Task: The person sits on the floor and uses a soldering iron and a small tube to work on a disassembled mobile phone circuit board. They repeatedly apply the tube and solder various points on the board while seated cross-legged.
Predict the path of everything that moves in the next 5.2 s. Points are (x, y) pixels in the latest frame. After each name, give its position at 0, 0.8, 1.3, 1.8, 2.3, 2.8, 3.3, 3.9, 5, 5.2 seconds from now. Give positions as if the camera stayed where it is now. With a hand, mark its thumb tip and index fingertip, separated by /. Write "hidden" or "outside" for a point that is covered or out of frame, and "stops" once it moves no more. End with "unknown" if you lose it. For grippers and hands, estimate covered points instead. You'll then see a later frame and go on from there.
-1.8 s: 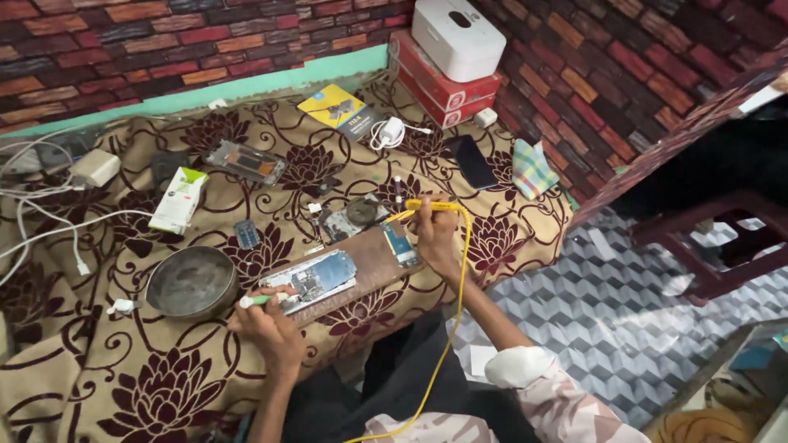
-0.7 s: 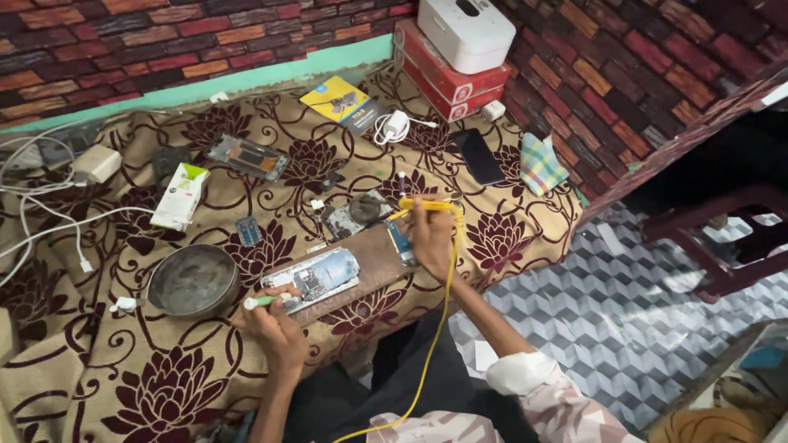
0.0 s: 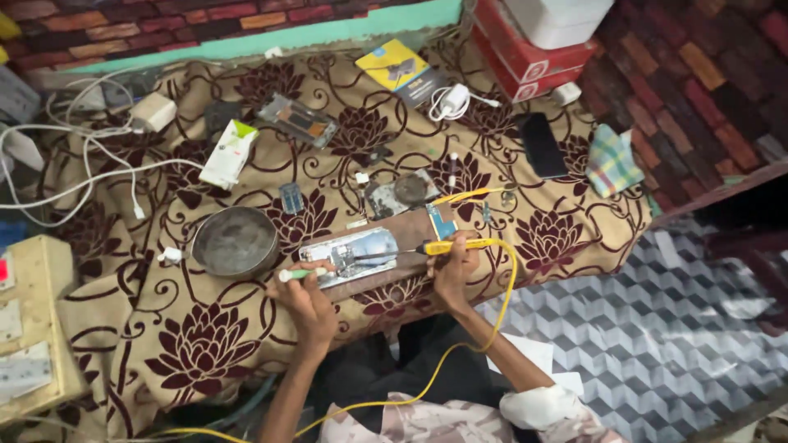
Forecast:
yellow soldering iron: (437, 247) (431, 256) (431, 253) (425, 257) (418, 263) (442, 254) (436, 253) (436, 254) (404, 263) (392, 259)
left hand: (312, 272)/(312, 274) (308, 267)/(312, 268) (308, 269)/(316, 269) (310, 270)/(317, 269) (308, 264)/(316, 264) (311, 267)/(318, 266) (315, 266)/(323, 266) (316, 265)/(322, 268) (314, 265)/(322, 266) (311, 258)/(321, 258)
right hand: (461, 237)/(451, 240) (458, 245)/(449, 246) (455, 242)/(446, 245) (448, 243)/(443, 247) (438, 256)/(436, 258) (468, 237)/(451, 243) (460, 244)/(451, 247) (459, 243)/(453, 247) (388, 260)/(397, 260) (386, 247)/(402, 260)

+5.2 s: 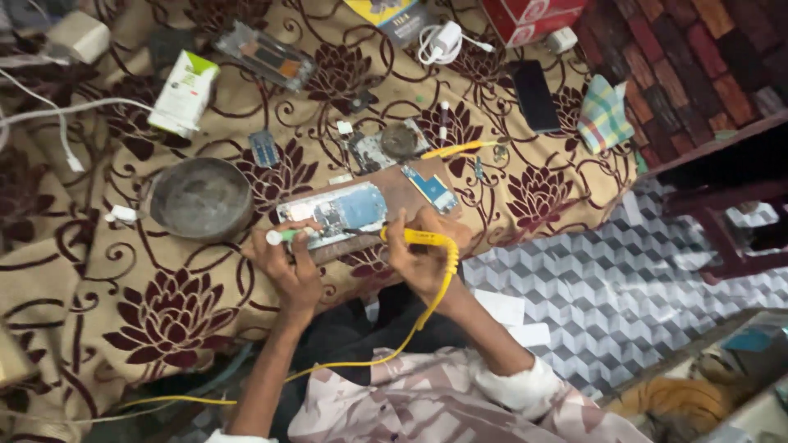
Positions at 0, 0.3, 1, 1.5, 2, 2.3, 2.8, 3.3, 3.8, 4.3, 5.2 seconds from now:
yellow soldering iron: (399, 235) (400, 235) (422, 246) (491, 195) (462, 159) (462, 156) (472, 160) (472, 147) (465, 157) (466, 155) (446, 214)
right hand: (392, 221)/(410, 236) (392, 233)/(401, 235) (415, 254)/(414, 240) (508, 192)/(499, 193) (470, 153)/(464, 159) (465, 149)/(460, 151) (483, 147)/(472, 156) (481, 140)/(474, 147) (477, 146)/(466, 153) (477, 147)/(466, 152) (463, 207)/(450, 209)

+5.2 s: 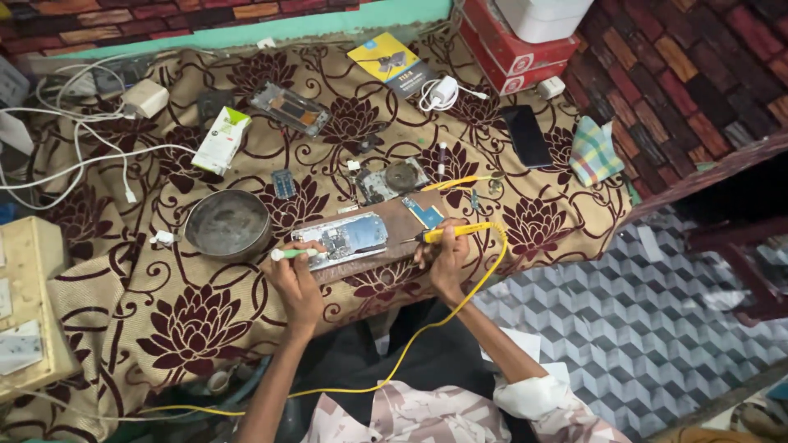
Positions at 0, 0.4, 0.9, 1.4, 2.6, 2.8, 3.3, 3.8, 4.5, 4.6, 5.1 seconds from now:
yellow soldering iron: (436, 235) (433, 239) (429, 239) (425, 244) (427, 241) (423, 243) (399, 246) (372, 226) (397, 242) (405, 240) (396, 254)
right hand: (451, 228)/(441, 231) (447, 236)/(439, 233) (439, 236)/(432, 238) (436, 243)/(430, 240) (439, 234)/(430, 238) (435, 237)/(431, 237) (400, 241)/(406, 241) (355, 226)/(370, 231) (401, 231)/(403, 236) (408, 227)/(409, 234) (391, 243)/(402, 250)

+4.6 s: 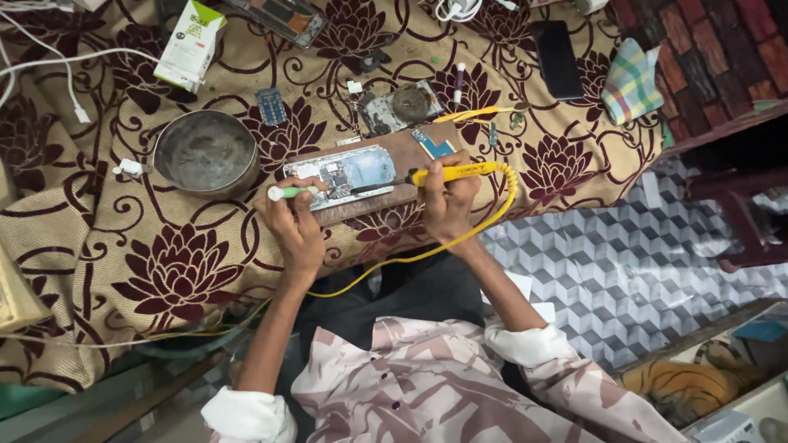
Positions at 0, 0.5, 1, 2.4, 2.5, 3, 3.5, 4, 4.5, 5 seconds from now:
yellow soldering iron: (427, 177) (416, 193) (411, 196) (444, 195) stops
right hand: (434, 163)/(432, 170) (413, 180)/(423, 189) (405, 191)/(406, 194) (466, 184)/(461, 187) (463, 183)/(458, 186) (462, 183)/(458, 187) (457, 185)/(452, 185) (459, 185)/(458, 187) stops

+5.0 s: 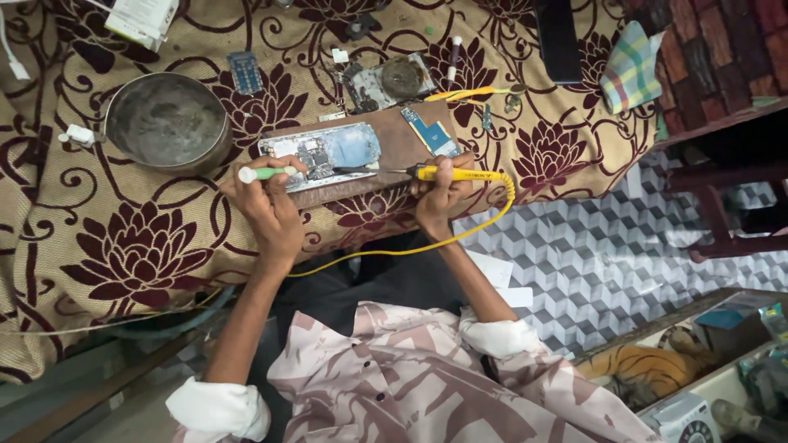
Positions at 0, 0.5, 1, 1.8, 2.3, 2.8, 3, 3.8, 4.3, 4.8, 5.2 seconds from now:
yellow soldering iron: (431, 174) (429, 175) (430, 176) (409, 174) (388, 165) (383, 170) (380, 175) (416, 172) (460, 92) stops
right hand: (448, 162)/(448, 167) (448, 164)/(444, 169) (451, 165)/(446, 170) (414, 162)/(424, 172) (362, 157)/(380, 153) (361, 174)/(376, 156) (362, 176)/(373, 165) (424, 156)/(420, 167) (463, 84)/(463, 92) (461, 87)/(460, 98) (454, 100)/(454, 97)

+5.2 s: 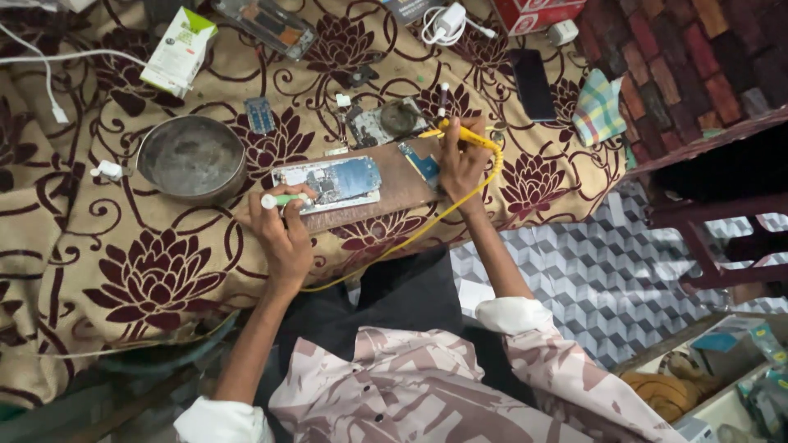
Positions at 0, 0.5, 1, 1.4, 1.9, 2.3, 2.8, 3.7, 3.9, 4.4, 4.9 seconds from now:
yellow soldering iron: (452, 129) (455, 146) (455, 140) (449, 142) (445, 139) (449, 144) (451, 139) (453, 139) (459, 154) (467, 190) (461, 195)
right hand: (447, 134)/(447, 132) (460, 139)/(459, 145) (454, 134)/(453, 139) (449, 136)/(448, 137) (445, 132)/(443, 138) (449, 136)/(446, 140) (452, 133)/(449, 136) (454, 133)/(450, 140) (480, 139)/(462, 149) (492, 178)/(469, 185) (486, 183)/(466, 189)

